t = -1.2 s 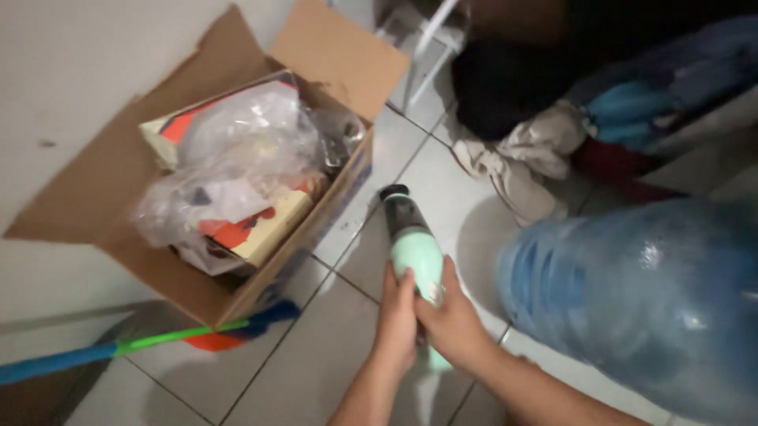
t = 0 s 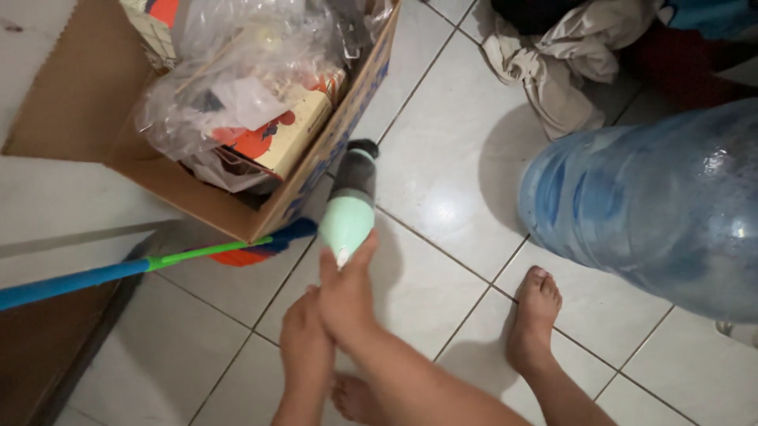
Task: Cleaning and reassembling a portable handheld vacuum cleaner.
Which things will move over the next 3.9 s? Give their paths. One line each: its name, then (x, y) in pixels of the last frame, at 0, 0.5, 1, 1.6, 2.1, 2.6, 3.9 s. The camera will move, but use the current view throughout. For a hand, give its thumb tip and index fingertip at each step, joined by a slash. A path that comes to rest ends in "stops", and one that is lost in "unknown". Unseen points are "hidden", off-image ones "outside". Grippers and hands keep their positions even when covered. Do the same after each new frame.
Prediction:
mint green handheld vacuum cleaner: (347, 224) (373, 164) (344, 227) (420, 125) (469, 117) (483, 103) (464, 88)
left hand: (312, 286)/(339, 302) (343, 218)/(357, 250) (305, 291)/(322, 314) (405, 175)/(420, 221) (452, 181)/(462, 206) (471, 171)/(471, 189) (475, 137)/(471, 151)
right hand: (326, 253)/(370, 227) (357, 184)/(399, 171) (318, 266)/(369, 240) (411, 146)/(455, 133) (455, 144)/(504, 127) (475, 130)/(512, 116) (529, 61)/(532, 53)

